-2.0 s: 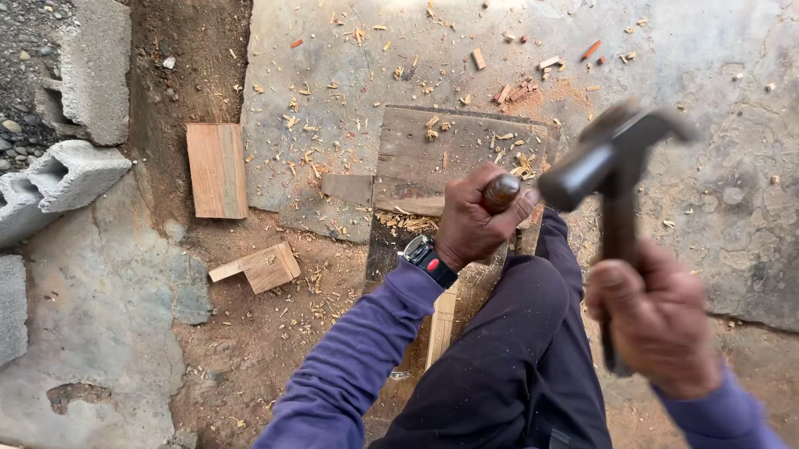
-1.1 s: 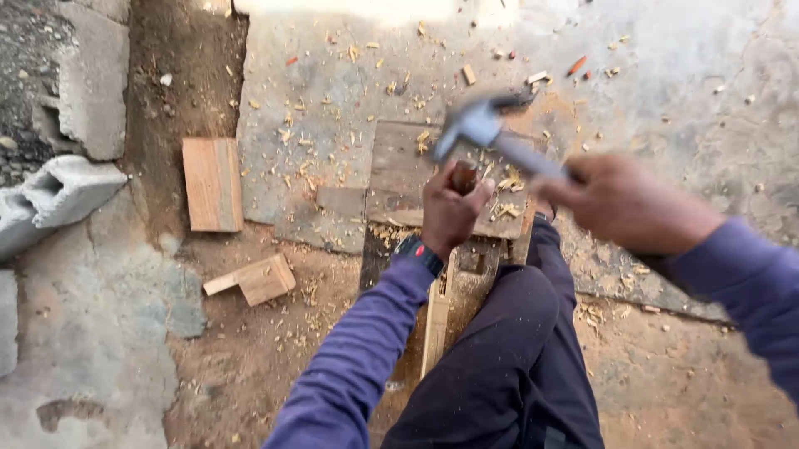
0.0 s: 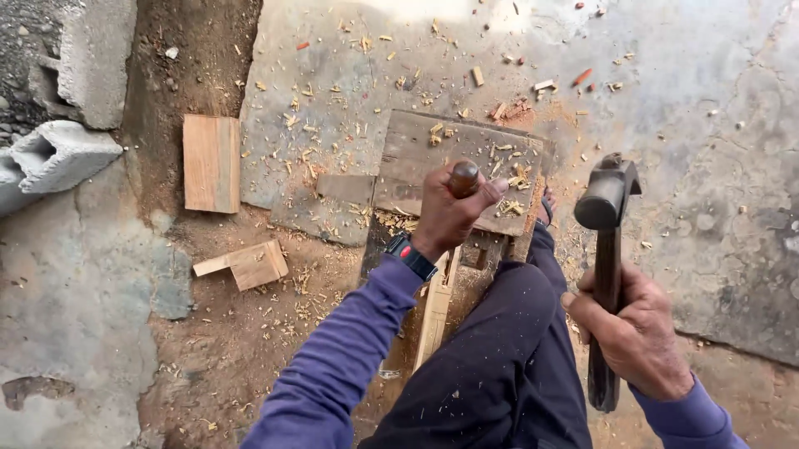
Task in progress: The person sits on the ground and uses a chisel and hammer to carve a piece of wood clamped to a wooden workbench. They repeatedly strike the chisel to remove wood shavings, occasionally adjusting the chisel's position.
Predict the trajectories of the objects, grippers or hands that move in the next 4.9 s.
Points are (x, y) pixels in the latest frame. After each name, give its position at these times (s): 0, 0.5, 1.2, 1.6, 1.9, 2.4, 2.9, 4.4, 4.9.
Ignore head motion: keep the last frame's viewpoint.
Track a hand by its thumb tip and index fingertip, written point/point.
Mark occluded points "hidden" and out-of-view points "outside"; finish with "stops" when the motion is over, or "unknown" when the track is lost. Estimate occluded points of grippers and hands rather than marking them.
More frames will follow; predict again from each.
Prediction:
claw hammer with dark wooden handle: (607, 262) (578, 204) (512, 174) (548, 162) (580, 117) (522, 209) (576, 303) (591, 287) (567, 197)
chisel with brown handle: (459, 191) (462, 189) (464, 180) (466, 172) (468, 179) (461, 185) (487, 196) (497, 186) (492, 181)
left hand: (503, 184)/(486, 194) (501, 178)/(483, 187) (487, 177)/(483, 178) (489, 179)/(480, 181) (489, 180)/(477, 185) (483, 186)/(473, 187) (529, 205)/(514, 220) (541, 191)/(516, 191) (524, 179)/(517, 169)
right hand: (570, 298)/(583, 286) (555, 250)/(577, 242) (527, 211)/(535, 206) (539, 190)/(547, 184) (557, 156)/(565, 150) (521, 240)/(526, 231) (545, 337)/(558, 331) (554, 319)/(570, 312) (570, 238)/(571, 218)

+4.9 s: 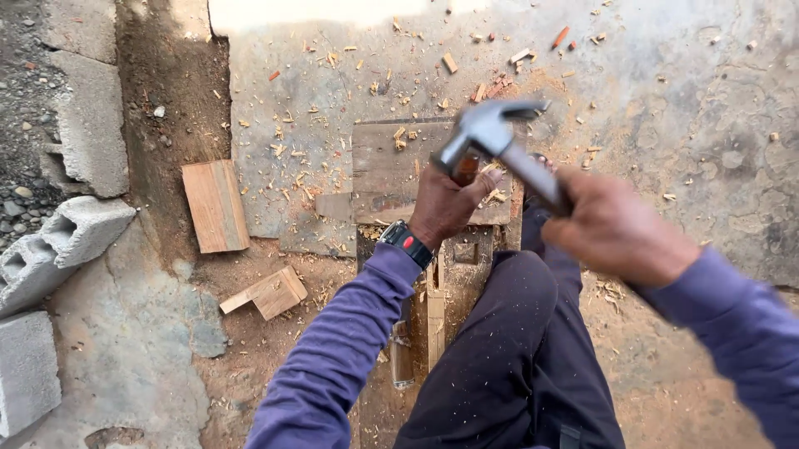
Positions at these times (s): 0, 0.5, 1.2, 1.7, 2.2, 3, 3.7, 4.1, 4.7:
claw hammer with dark wooden handle: (539, 182) (573, 102) (537, 204) (570, 240) (612, 181) (591, 91) (560, 99) (501, 181) (545, 239)
chisel with brown handle: (463, 177) (452, 165) (452, 244) (452, 176) (471, 189) (448, 165) (441, 165) (442, 176) (430, 254)
left hand: (495, 170)/(487, 160) (484, 164)/(467, 173) (491, 240)/(474, 246) (494, 171)/(474, 184) (510, 183)/(486, 187) (478, 167)/(458, 175) (469, 174)/(449, 186) (466, 170)/(454, 169) (473, 245)/(454, 257)
right hand: (548, 224)/(548, 203) (543, 165)/(552, 158) (538, 240)/(543, 221) (550, 280)/(550, 254) (584, 225)/(597, 218) (566, 125)/(571, 120) (536, 138)/(536, 120) (515, 209)/(520, 197) (533, 276)/(539, 262)

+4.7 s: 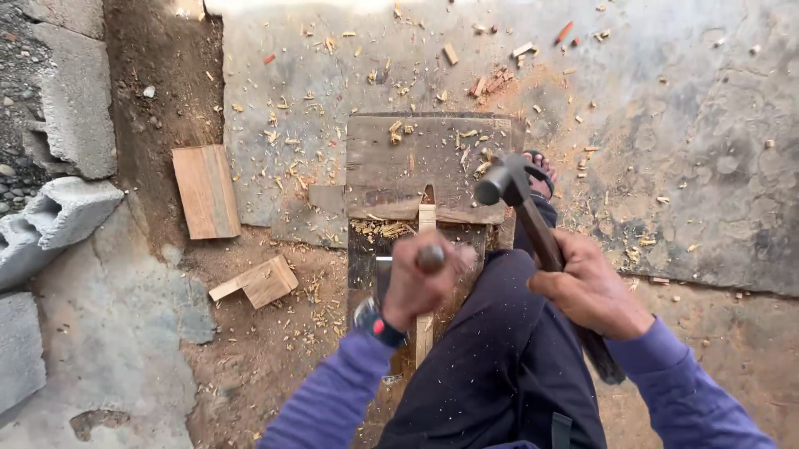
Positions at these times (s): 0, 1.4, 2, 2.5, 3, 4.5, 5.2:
claw hammer with dark wooden handle: (546, 247) (510, 200) (555, 256) (578, 347) (679, 391) (599, 387) (640, 406)
chisel with brown handle: (429, 259) (447, 185) (450, 246) (415, 224) (540, 346) (498, 340) (380, 265)
left hand: (472, 251)/(453, 263) (484, 177)/(471, 180) (495, 262)/(464, 268) (439, 231)/(416, 228) (563, 345)/(555, 344) (529, 335)/(507, 328) (438, 247)/(419, 251)
right hand: (532, 284)/(539, 270) (524, 230)/(530, 218) (548, 288)/(559, 272) (543, 366)/(559, 365) (622, 399)/(636, 405) (595, 404)/(591, 380) (671, 420)/(641, 383)

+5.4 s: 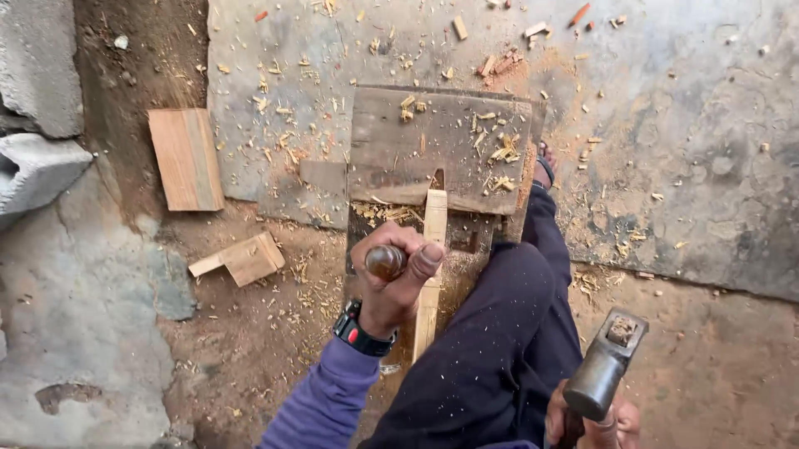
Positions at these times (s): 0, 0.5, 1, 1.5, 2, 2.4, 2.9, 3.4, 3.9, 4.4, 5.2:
claw hammer with dark wooden handle: (592, 393) (588, 394) (584, 397) (581, 395) (538, 338) (496, 337) (496, 343) (569, 402) (554, 397) (628, 405) (654, 393)
chisel with brown handle: (390, 263) (389, 275) (392, 279) (395, 278) (435, 295) (425, 280) (412, 259) (398, 236) (414, 229) (519, 317) (523, 307)
left hand: (438, 254)/(421, 262) (435, 263)/(416, 273) (439, 267)/(420, 276) (441, 265)/(423, 277) (474, 286)/(454, 287) (480, 292)/(468, 283) (461, 272)/(454, 267) (449, 203)/(435, 206) (456, 217)/(437, 229) (555, 314)/(524, 312) (557, 295)/(526, 301)
right hand: (602, 414)/(577, 408) (599, 408)/(565, 411) (597, 410)/(566, 413) (596, 410)/(564, 407) (536, 374)/(527, 354) (485, 368)/(524, 358) (488, 361)/(512, 377) (590, 422)/(551, 415) (570, 413)/(532, 405) (635, 427)/(585, 411) (644, 404)/(620, 399)

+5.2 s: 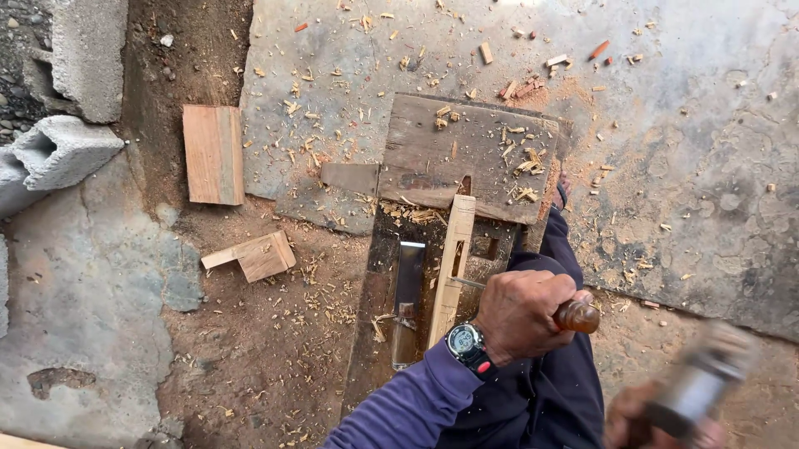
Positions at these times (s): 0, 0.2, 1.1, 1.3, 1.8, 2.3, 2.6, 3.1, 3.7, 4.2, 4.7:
claw hammer with dark wooden handle: (674, 409) (603, 363) (586, 386) (581, 353) (606, 409) (604, 410) (598, 404) (595, 406) (589, 420) (594, 426) (591, 359)
chisel with brown handle: (553, 309) (542, 308) (514, 302) (505, 247) (488, 257) (460, 236) (454, 238) (482, 210) (483, 238) (445, 196) (494, 189)
left hand: (589, 299)/(557, 304) (579, 304)/(548, 307) (549, 308)/(518, 306) (532, 251)/(513, 250) (550, 271)/(513, 268) (514, 231)/(482, 237) (507, 231)/(478, 238) (527, 211)/(500, 218) (537, 232)/(499, 233) (486, 183)/(470, 197) (540, 192)/(518, 192)
right hand: (665, 419)/(638, 413) (613, 390)/(604, 395) (568, 400)/(567, 403) (594, 372)/(562, 384) (626, 431)/(577, 423) (620, 426)/(578, 425) (612, 423)/(573, 423) (614, 421)/(571, 417) (608, 438)/(567, 428) outside/(567, 443) (583, 371)/(569, 370)

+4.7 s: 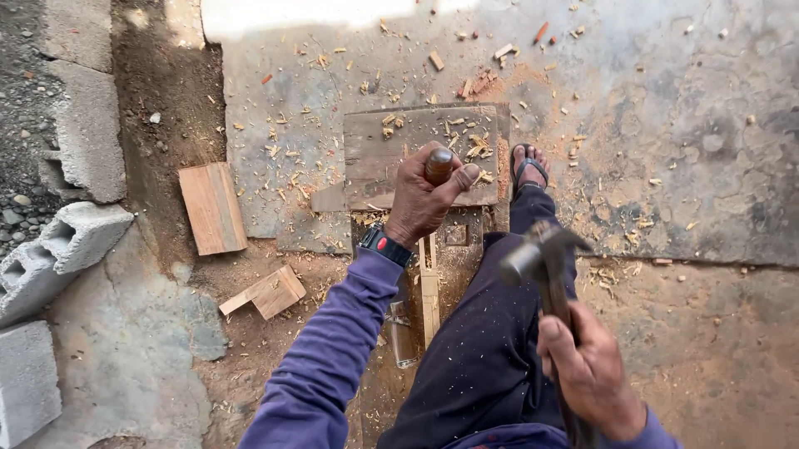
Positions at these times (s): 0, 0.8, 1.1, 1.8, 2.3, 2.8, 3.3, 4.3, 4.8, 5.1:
claw hammer with dark wooden handle: (558, 312) (562, 125) (507, 181) (544, 101) (496, 169) (541, 253) (583, 272) (620, 180) (472, 185) hidden
chisel with brown handle: (437, 175) (451, 175) (442, 178) (439, 177) (434, 183) (444, 235) (424, 172) (427, 204) (423, 196) (423, 192)
left hand: (475, 169)/(460, 173) (484, 167)/(466, 170) (473, 165)/(463, 165) (470, 171)/(455, 179) (462, 179)/(456, 165) (480, 224)/(453, 224) (463, 162)/(445, 185) (455, 185)/(439, 199) (447, 176)/(438, 185) (456, 183)/(440, 197)
right hand: (549, 322)/(543, 327) (556, 153)/(560, 178) (500, 186)/(526, 203) (525, 110)/(527, 118) (484, 176)/(514, 190) (518, 229)/(528, 256) (574, 272)/(569, 292) (597, 189)/(618, 197) (479, 194)/(510, 200) unknown

